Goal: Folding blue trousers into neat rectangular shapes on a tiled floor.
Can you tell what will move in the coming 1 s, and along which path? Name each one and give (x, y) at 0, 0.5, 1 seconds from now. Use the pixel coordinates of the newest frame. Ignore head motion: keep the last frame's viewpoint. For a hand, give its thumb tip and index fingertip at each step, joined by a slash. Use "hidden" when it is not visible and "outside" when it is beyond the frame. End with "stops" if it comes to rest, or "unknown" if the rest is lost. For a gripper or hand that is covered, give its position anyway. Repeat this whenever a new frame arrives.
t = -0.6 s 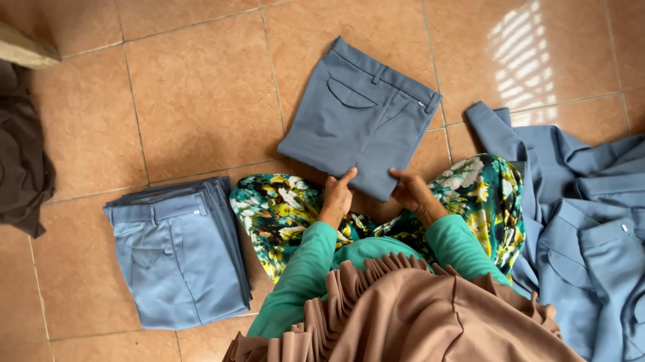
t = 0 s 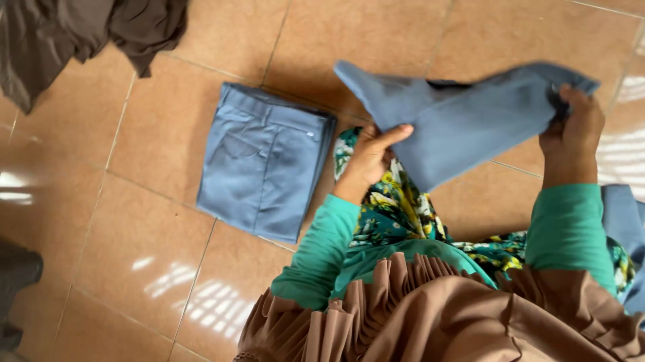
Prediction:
folded blue trousers: (464, 119) (242, 155) (260, 156)
left hand: (408, 132)/(400, 113) (243, 220)/(225, 209) (258, 228)/(229, 231)
right hand: (557, 92)/(566, 91) (305, 115)/(321, 91) (315, 128)/(323, 101)

